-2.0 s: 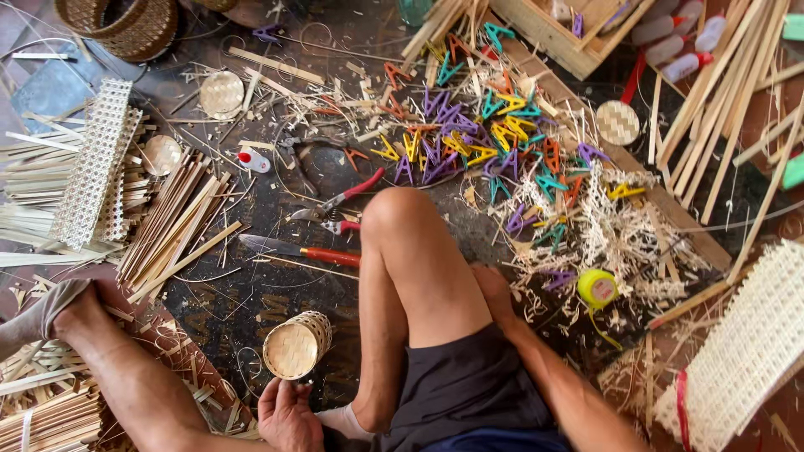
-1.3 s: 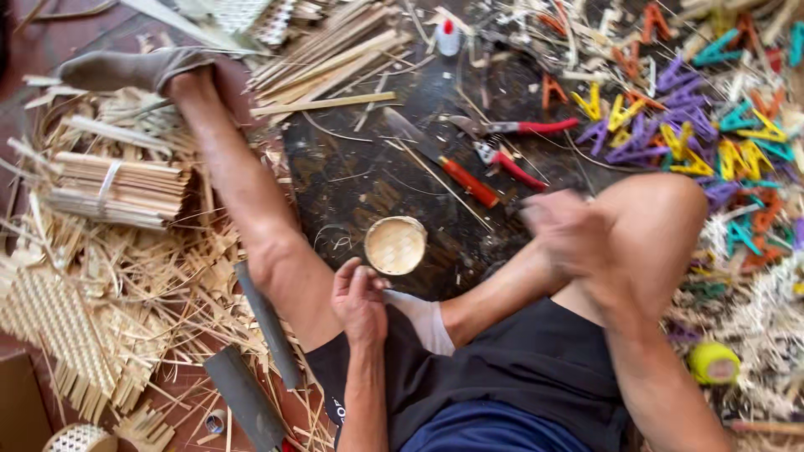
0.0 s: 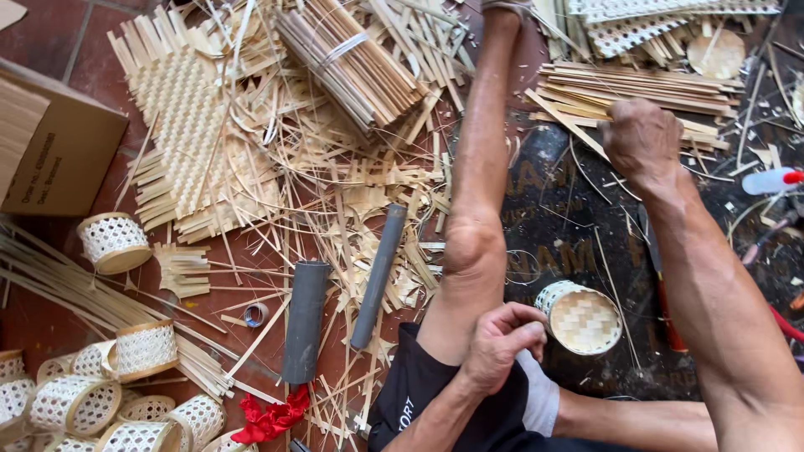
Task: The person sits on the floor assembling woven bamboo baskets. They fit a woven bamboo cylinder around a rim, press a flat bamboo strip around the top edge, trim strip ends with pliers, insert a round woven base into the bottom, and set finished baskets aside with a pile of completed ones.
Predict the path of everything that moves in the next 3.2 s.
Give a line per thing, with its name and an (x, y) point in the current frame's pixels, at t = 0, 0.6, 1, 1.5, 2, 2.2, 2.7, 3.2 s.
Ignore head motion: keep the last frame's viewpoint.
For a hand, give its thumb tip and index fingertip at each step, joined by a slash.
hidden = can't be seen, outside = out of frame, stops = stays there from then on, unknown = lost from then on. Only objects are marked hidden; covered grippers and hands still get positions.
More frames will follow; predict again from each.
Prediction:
long thin bamboo strip: hidden hidden hidden hidden (433, 123) (455, 119) (414, 293) (536, 266)
narrow gray plastic pipe: (378, 276) (378, 276) (378, 276) (378, 276) (378, 276) (387, 253) (363, 328) (363, 328)
left hand: (539, 328)/(543, 322) (561, 332)/(562, 330) (563, 327)/(566, 328) (515, 306)/(524, 302) (398, 262)/(393, 252) (407, 247)/(382, 224) (407, 274)/(424, 258) (518, 244)/(531, 231)
right hand: (590, 122)/(603, 134) (390, 104)/(404, 121) (406, 104)/(406, 111) (390, 90)/(392, 99) (468, 152)/(468, 149) (495, 206)/(494, 205) (459, 357)/(455, 360) (738, 407)/(738, 389)

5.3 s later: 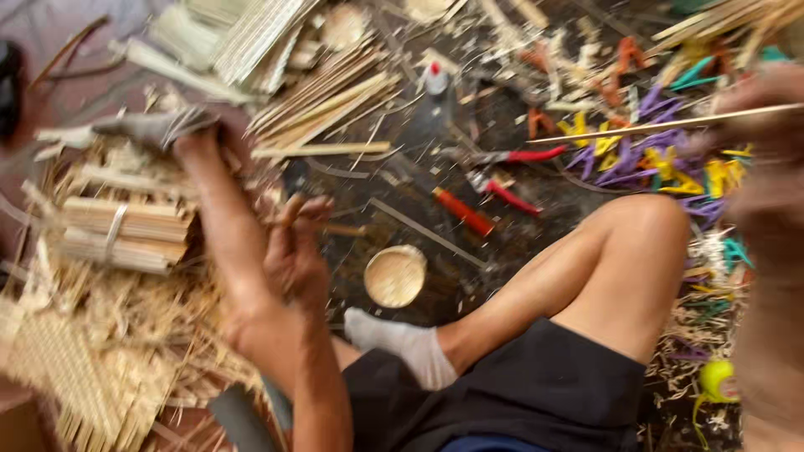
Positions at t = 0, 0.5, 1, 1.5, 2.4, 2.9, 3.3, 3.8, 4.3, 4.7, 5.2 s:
long thin bamboo strip: (314, 226) (286, 223) (284, 232) (318, 214) (340, 177) (320, 122) (369, 152) (359, 216) (327, 219) (139, 324) (210, 246)
red-handled pruning shears: (492, 169) (492, 169) (492, 169) (492, 169) (492, 169) (492, 169) (487, 164) (495, 189) (453, 178) (290, 197) (360, 203)
left hand: (297, 233)/(294, 206) (290, 225)/(284, 197) (286, 232)/(278, 204) (303, 226)/(312, 206) (332, 181)/(339, 173) (325, 144)/(334, 130) (369, 166)/(378, 160) (430, 173)/(432, 148) (398, 176)/(402, 146) (193, 234)/(175, 202) (214, 255)/(202, 230)

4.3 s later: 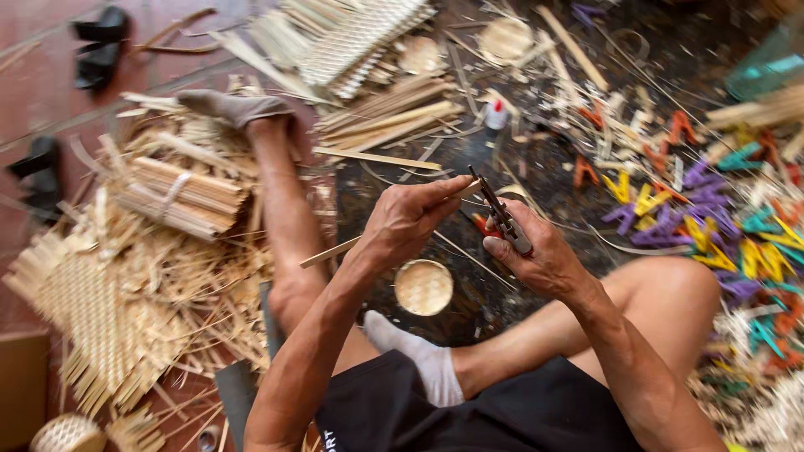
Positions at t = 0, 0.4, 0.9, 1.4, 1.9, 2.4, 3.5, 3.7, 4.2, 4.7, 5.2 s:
long thin bamboo strip: (383, 230) (202, 286) (279, 230) (272, 291) (309, 264) (361, 262) (575, 240) (573, 231) (529, 250) (454, 276) (583, 255)
split bamboo strip: hidden hidden hidden hidden hidden hidden (408, 149) (306, 126) (544, 135) outside outside
red-handled pruning shears: (500, 218) (329, 210) (394, 227) (414, 267) (449, 234) (554, 214) (556, 226) stops
left hand: (456, 205)/(465, 179) (272, 216)/(265, 186) (280, 239)/(277, 215) (319, 261)/(310, 239) (317, 270)/(316, 251) (363, 272)/(365, 260) (415, 153)/(416, 149) (309, 100)/(308, 97) (266, 95)/(257, 86) (732, 137)/(713, 126) (682, 223)/(675, 219)
right hand: (483, 243)/(489, 203) (336, 233)/(316, 186) (376, 255)/(364, 222) (388, 303)/(378, 268) (421, 271)/(410, 213) (536, 243)/(549, 185) (671, 252)/(651, 257) (664, 243)/(641, 242) (618, 246)/(610, 247) (558, 257)/(550, 253) (617, 263)/(611, 254)

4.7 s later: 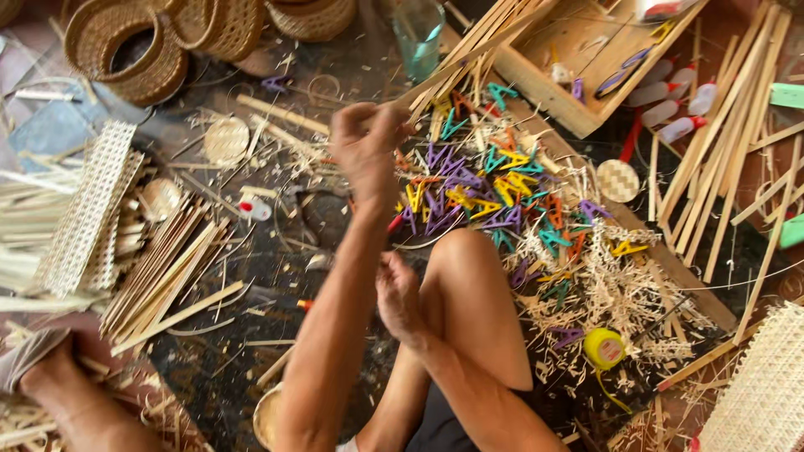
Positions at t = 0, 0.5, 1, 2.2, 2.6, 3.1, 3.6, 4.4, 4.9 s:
long thin bamboo strip: (301, 345) (379, 253) (156, 349) (270, 331) (257, 349) (241, 353) (241, 352) (306, 311) (299, 308)
split bamboo strip: (471, 56) (558, 66) hidden hidden hidden hidden hidden hidden hidden
red-handled knife: (305, 305) (305, 305) (305, 305) (297, 356) (284, 372) (306, 377) (313, 376) (326, 348) (382, 356)
left hand: (385, 110)/(373, 109) (423, 179)/(421, 178) (155, 343)/(130, 331) (281, 333)/(263, 315) (269, 351)/(247, 343) (267, 354)/(246, 354) (270, 357)/(246, 353) (307, 315)/(294, 307) (272, 340)/(241, 331)
right hand: (373, 263)/(368, 264) (402, 242)/(396, 237) (278, 278)/(273, 261) (304, 354)/(283, 316) (299, 384)/(277, 329) (318, 388)/(294, 338) (325, 383)/(299, 340) (312, 336)/(288, 301) (327, 321)/(309, 297)

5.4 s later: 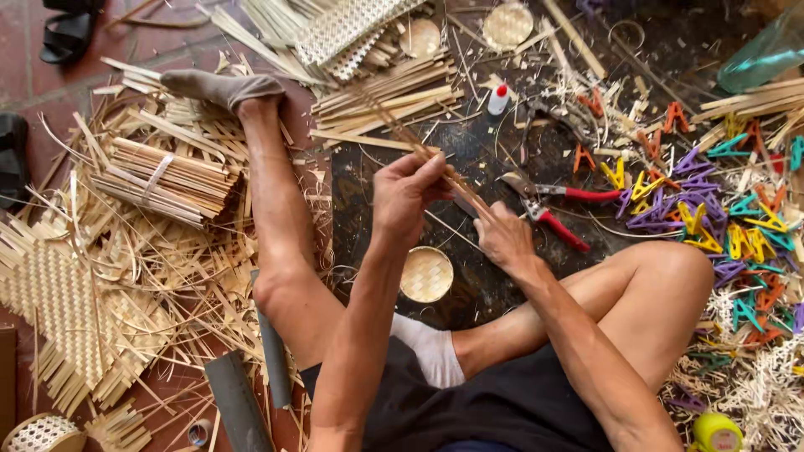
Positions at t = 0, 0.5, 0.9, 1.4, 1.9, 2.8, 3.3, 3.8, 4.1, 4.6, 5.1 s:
long thin bamboo strip: (421, 151) (556, 157) (540, 162) (519, 168) (496, 175) (463, 260) (493, 320) (504, 371) (477, 331) (380, 386) (344, 326)
narrow gray plastic pipe: (273, 345) (273, 345) (273, 345) (273, 345) (273, 345) (344, 318) (396, 341) (404, 365) (412, 388) (459, 434) (353, 301)
left hand: (437, 156)/(445, 158) (516, 180)/(508, 160) (223, 351)/(221, 344) (253, 364)/(215, 371) (260, 355)/(209, 365) (344, 315)/(360, 283) (377, 338)/(416, 330) (376, 368)/(421, 361) (375, 405)/(432, 388) (408, 436)/(467, 412) (350, 322)/(372, 308)
right hand: (479, 219)/(480, 198) (555, 183)/(553, 187) (514, 138)/(503, 150) (325, 300)/(298, 347) (528, 175)/(514, 177) (445, 266)/(439, 266) (456, 321)/(457, 317) (576, 366)/(561, 358) (519, 296)/(493, 300) (337, 389)/(322, 399) (366, 379)/(358, 351)

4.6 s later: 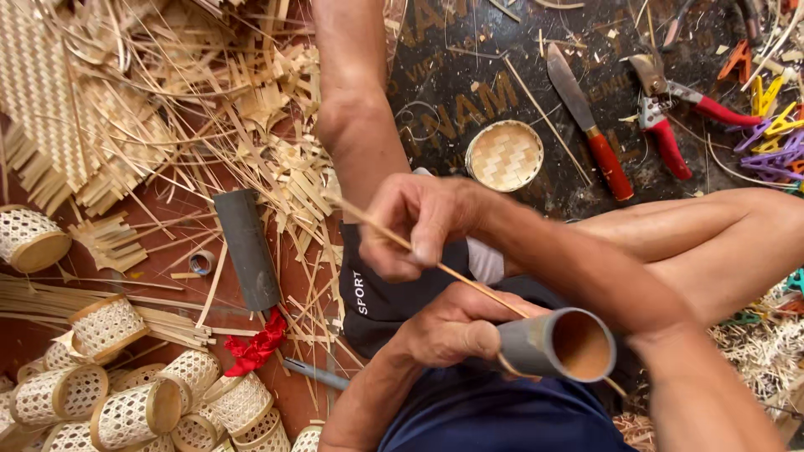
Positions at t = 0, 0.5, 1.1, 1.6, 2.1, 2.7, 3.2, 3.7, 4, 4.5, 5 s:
long thin bamboo strip: (459, 276) (431, 196) (490, 267) (405, 117) (428, 209) (298, 299) (310, 286) (277, 202) (229, 256) (391, 194) (402, 187)
narrow gray plastic pipe: (540, 345) (433, 170) (482, 267) (425, 132) (467, 233) (332, 331) (335, 338) (332, 279) (296, 204) (337, 215) (337, 215)
left hand: (488, 336)/(544, 324) (422, 193)/(442, 184) (463, 259)/(521, 267) (443, 154)/(396, 105) (433, 219)/(485, 231) (319, 300)/(332, 264) (302, 310)/(337, 299) (290, 259)/(341, 227) (306, 205)/(289, 201) (381, 255)/(385, 238) (453, 225)/(460, 212)
right hand: (414, 268)/(383, 273) (489, 271)/(495, 235) (481, 187)/(489, 192) (476, 168)/(475, 138) (479, 232)/(491, 116) (325, 301)/(301, 283) (317, 310)/(287, 272) (343, 245)/(327, 230) (375, 207)/(367, 198) (519, 177)/(531, 154) (657, 14)/(723, 0)

